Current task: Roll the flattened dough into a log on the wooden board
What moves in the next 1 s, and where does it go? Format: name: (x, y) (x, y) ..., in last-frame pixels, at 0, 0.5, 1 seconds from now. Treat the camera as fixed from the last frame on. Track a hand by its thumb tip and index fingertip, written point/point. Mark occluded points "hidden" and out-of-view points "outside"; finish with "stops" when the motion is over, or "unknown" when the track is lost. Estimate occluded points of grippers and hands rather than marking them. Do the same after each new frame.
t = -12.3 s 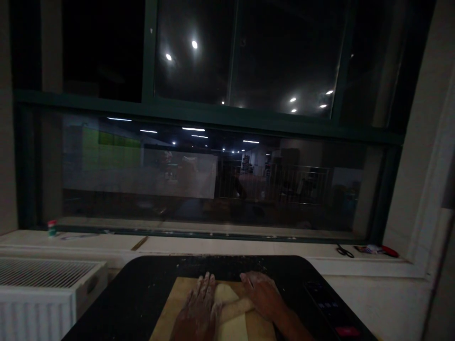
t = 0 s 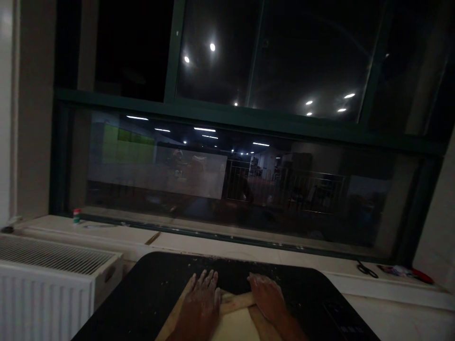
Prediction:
wooden rolling pin: (238, 302) outside (242, 311)
flattened pale dough: (236, 324) (233, 323) (240, 312)
right hand: (255, 284)/(248, 280) (247, 324)/(239, 308) (265, 304)/(251, 289)

